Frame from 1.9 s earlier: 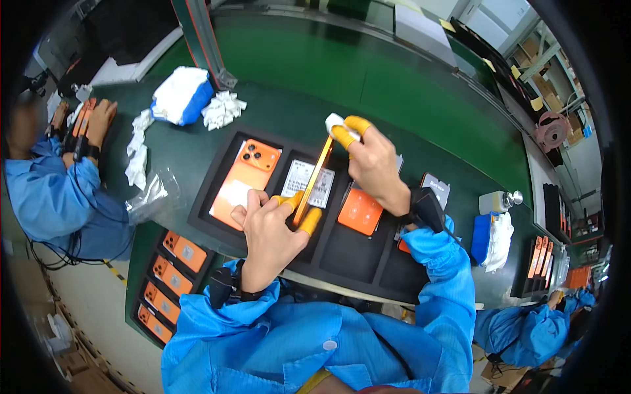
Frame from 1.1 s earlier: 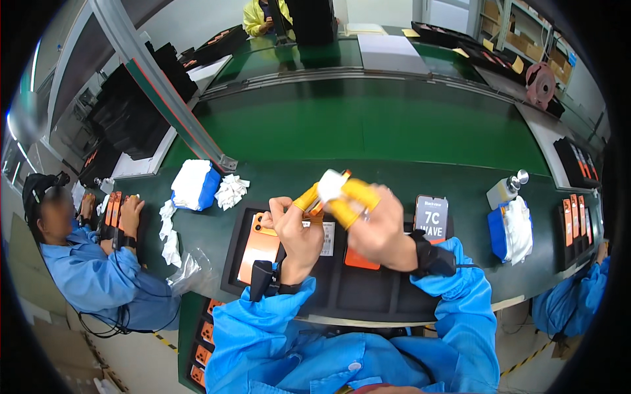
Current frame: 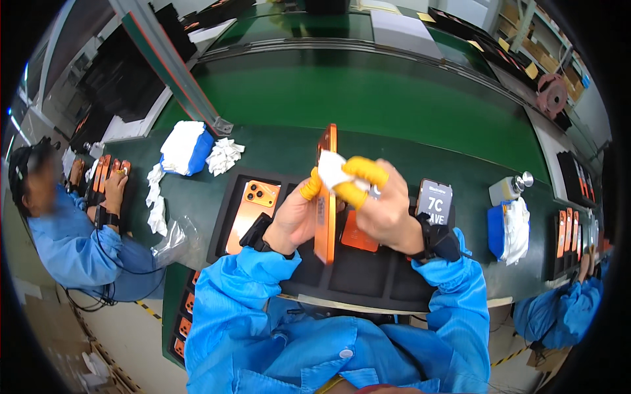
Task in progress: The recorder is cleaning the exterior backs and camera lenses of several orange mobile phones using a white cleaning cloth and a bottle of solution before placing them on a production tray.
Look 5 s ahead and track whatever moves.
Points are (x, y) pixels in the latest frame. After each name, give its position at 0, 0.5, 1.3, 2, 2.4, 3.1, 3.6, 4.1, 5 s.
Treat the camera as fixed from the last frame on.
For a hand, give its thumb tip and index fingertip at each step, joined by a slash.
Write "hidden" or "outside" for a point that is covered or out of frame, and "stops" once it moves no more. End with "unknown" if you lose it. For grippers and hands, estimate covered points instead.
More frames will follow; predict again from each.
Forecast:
orange phone with printed screen film: (326, 194) (342, 203) (315, 174) (312, 171) (317, 175) (314, 166) (317, 194) (319, 205) (319, 205)
orange phone with printed screen film: (252, 216) (252, 216) (252, 216) (252, 216) (252, 216) (252, 216) (252, 216) (252, 216) (278, 237)
white cleaning cloth: (332, 168) (358, 134) (340, 160) (324, 177) (343, 150) (351, 144) (341, 161) (340, 163) (281, 185)
left hand: (308, 176)/(334, 169) (322, 176)/(354, 180) (297, 166)/(317, 161) (297, 172)/(315, 162) (305, 171)/(320, 164) (323, 189)/(308, 181) (341, 191)/(332, 183) (255, 243)/(233, 229) (279, 267)/(271, 262)
right hand: (348, 198)/(336, 183) (371, 163)/(360, 143) (354, 194)/(338, 173) (342, 208)/(327, 189) (357, 182)/(343, 161) (367, 168)/(355, 151) (357, 178)/(345, 163) (355, 177)/(342, 166) (301, 207)/(282, 198)

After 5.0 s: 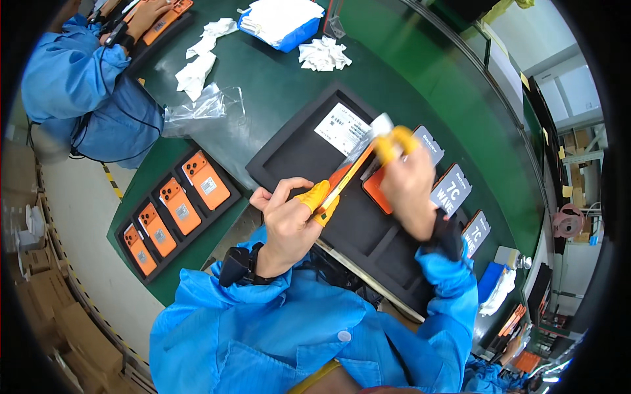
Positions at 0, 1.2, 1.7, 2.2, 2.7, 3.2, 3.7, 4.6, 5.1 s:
orange phone with printed screen film: (345, 174) (364, 148) (365, 152) (380, 205) (365, 125) (395, 145) (406, 123) (402, 134) (328, 109)
white cleaning cloth: (382, 126) (418, 146) (432, 163) (441, 146) (357, 213) (442, 126) (398, 156) (450, 132) (473, 129)
left hand: (324, 205)/(321, 196) (343, 154)/(351, 131) (361, 164)/(364, 144) (381, 173)/(394, 185) (345, 116)/(369, 128) (374, 141)/(396, 144) (372, 125)/(397, 129) (370, 130)/(393, 131) (334, 118)/(330, 108)
right hand: (384, 159)/(378, 140) (404, 189)/(416, 164) (427, 197)/(440, 178) (436, 184)/(449, 161) (374, 232)/(371, 223) (429, 169)/(442, 143) (397, 199)/(407, 179) (442, 169)/(454, 150) (461, 158)/(474, 138)

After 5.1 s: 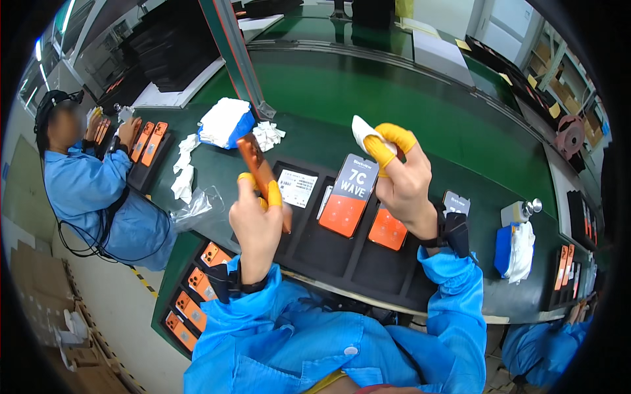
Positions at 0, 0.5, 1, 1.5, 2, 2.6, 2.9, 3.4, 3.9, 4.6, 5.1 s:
orange phone with printed screen film: (263, 180) (291, 178) (303, 172) stops
white cleaning cloth: (364, 133) (367, 165) (415, 218) (417, 226) (428, 218) (417, 230) (431, 219) (416, 218) (414, 225) (478, 254) (478, 254)
left hand: (271, 184)/(265, 179) (309, 180)/(300, 172) (409, 207)/(415, 203) (404, 220)/(409, 210) (405, 202)/(417, 217) (407, 219)/(412, 200) (399, 212)/(400, 200) (407, 195)/(422, 210) (406, 208)/(419, 217) (384, 312)/(401, 297) (374, 308)/(385, 297)
right hand: (374, 162)/(362, 141) (382, 171)/(370, 158) (429, 211)/(420, 205) (433, 210)/(422, 206) (418, 241)/(418, 229) (425, 227)/(419, 218) (435, 213)/(432, 204) (437, 223)/(432, 213) (431, 219)/(422, 217) (503, 252)/(506, 242) (535, 237)/(538, 231)

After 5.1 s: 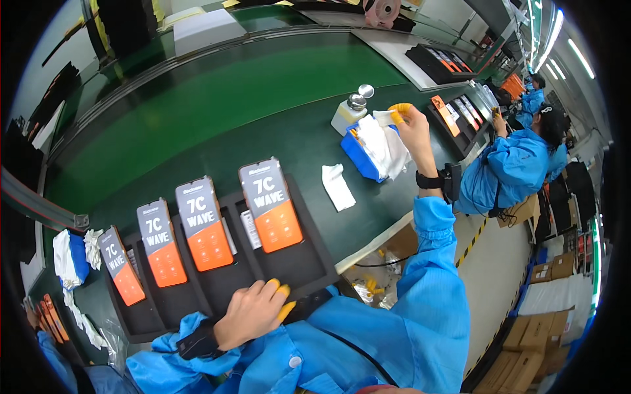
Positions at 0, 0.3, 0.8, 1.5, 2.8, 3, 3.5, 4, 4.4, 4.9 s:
white cleaning cloth: (385, 118) (347, 178) (282, 207) (346, 89) (351, 89) (303, 114) (258, 246) (234, 213) (258, 251) (262, 250)
left hand: (285, 306)/(283, 292) (282, 255)/(276, 237) (264, 207)/(270, 192) (273, 290)/(269, 274) (264, 266)/(262, 265) (267, 266)/(264, 264) (280, 280)/(274, 274) (286, 279)/(277, 276) (284, 282)/(276, 274) (282, 282)/(277, 277)
right hand: (392, 115)/(391, 108) (354, 156)/(344, 149) (304, 193)/(288, 193) (363, 97)/(356, 87) (369, 93)/(364, 85) (321, 121)/(318, 111) (282, 234)/(270, 228) (264, 210)/(250, 202) (281, 245)/(270, 239) (291, 248)/(277, 242)

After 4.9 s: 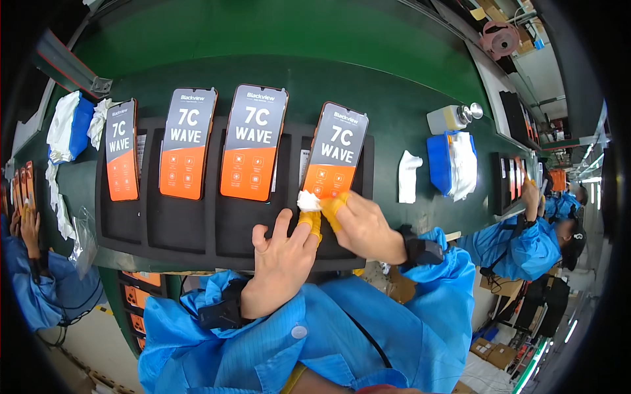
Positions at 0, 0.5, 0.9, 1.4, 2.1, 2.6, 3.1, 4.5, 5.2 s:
white cleaning cloth: (309, 201) (310, 140) (298, 203) (319, 231) (270, 162) (234, 109) (218, 111) (244, 228) (198, 227)
left hand: (309, 243)/(308, 235) (307, 247)/(306, 234) (219, 226)/(218, 206) (220, 244)/(231, 210) (242, 262)/(244, 249) (243, 263)/(246, 248) (245, 260)/(247, 247) (179, 245)/(172, 226) (217, 274)/(213, 263)
right hand: (337, 213)/(331, 202) (337, 152)/(333, 139) (328, 209)/(320, 204) (344, 230)/(339, 224) (281, 142)/(269, 130) (263, 120)/(250, 107) (247, 122)/(239, 111) (277, 226)/(263, 222) (228, 220)/(218, 214)

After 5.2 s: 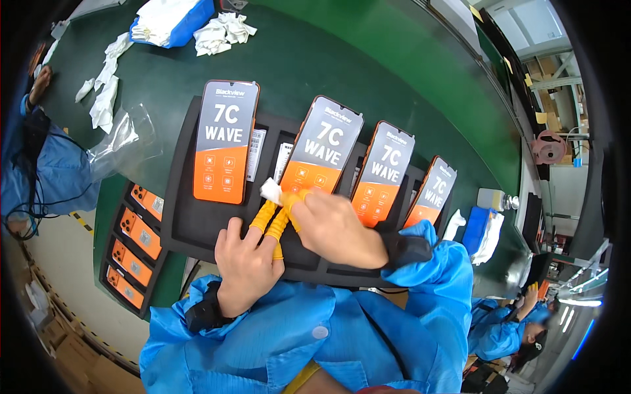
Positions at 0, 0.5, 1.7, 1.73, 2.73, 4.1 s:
white cleaning cloth: (271, 191) (278, 183) (275, 193) (275, 194) (273, 217) (231, 102)
left hand: (265, 246)/(267, 234) (263, 246)/(262, 238) (262, 238)/(266, 223) (262, 238)/(265, 224) (187, 197)/(178, 171) (239, 239)/(228, 237)
right hand: (306, 198)/(302, 188) (315, 193)/(309, 189) (301, 215)/(294, 203) (303, 211)/(296, 199) (306, 225)/(297, 217) (256, 115)/(250, 102)

